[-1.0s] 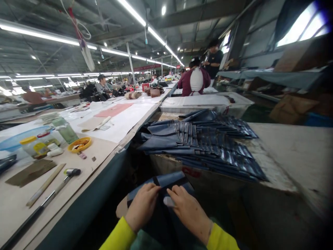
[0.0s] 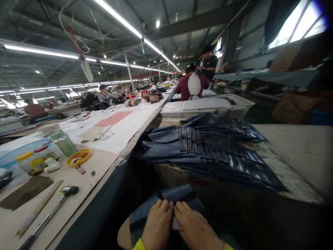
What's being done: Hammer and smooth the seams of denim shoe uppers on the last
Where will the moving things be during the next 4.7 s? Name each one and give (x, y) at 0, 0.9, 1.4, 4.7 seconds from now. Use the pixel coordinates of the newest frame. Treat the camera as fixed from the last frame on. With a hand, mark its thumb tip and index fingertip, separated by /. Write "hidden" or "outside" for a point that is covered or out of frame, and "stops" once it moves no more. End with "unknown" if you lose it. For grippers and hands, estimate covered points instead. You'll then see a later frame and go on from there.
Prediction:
left hand: (170, 215)/(175, 203) (164, 227)/(170, 210) (164, 221)/(171, 209) (176, 213)/(175, 205)

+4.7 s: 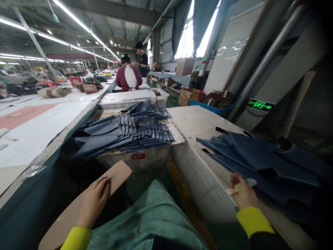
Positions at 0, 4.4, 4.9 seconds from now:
bunch of denim shoe uppers: (145, 111) (151, 109) (142, 89)

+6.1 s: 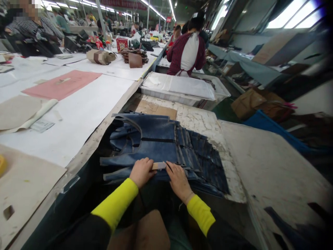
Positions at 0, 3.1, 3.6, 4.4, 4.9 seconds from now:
bunch of denim shoe uppers: (150, 142) (145, 183) stops

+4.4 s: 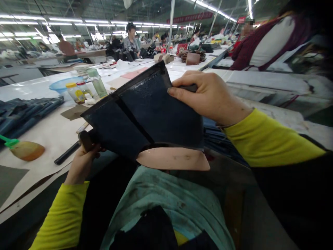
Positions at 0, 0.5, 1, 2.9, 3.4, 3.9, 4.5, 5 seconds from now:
small gray-tipped smoothing tool: (86, 141) (80, 148) hidden hidden hidden (188, 198) (195, 194) (197, 189)
denim shoe upper with black seams: (143, 115) (137, 122) (176, 162) (174, 168) (174, 168) (174, 168) (173, 166) (171, 164)
right hand: (170, 94)/(168, 94) (171, 99)/(168, 102) (202, 137)/(199, 139) unknown

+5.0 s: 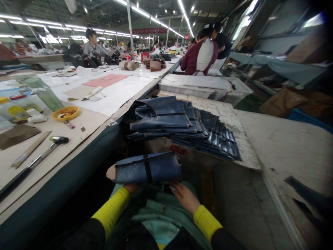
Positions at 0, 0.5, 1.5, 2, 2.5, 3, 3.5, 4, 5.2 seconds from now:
small gray-tipped smoothing tool: (173, 187) hidden hidden (192, 185) (238, 168) (185, 168) (186, 164) (175, 164) (152, 169)
right hand: (173, 190)/(168, 185) (175, 200)/(172, 183) unknown

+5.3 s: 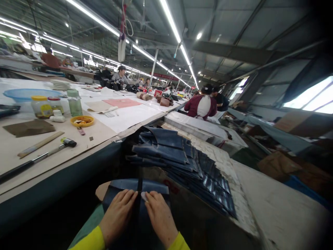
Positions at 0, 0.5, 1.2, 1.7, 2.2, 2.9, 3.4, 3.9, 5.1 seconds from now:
small gray-tipped smoothing tool: (144, 196) (143, 196) (143, 197) (142, 196) (142, 196) (143, 195) (147, 192) (151, 193) (139, 192)
denim shoe upper with black seams: (138, 198) (138, 196) (137, 203) (137, 201) (138, 198) (139, 194) (141, 191) (144, 192) (137, 196)
left hand: (127, 205)/(139, 194) (123, 205)/(134, 194) (124, 206)/(130, 193) (131, 205)/(138, 194) (136, 194)/(137, 195) (131, 199)/(140, 200) (133, 199)/(140, 198) (136, 200)/(145, 194) (133, 205)/(140, 196)
right hand: (150, 202)/(143, 195) (149, 202)/(142, 197) (147, 201)/(143, 195) (145, 199)/(142, 194) (145, 201)/(141, 195) (148, 197)/(142, 195) (152, 198)/(145, 190) (155, 200)/(149, 192) (142, 197)/(138, 191)

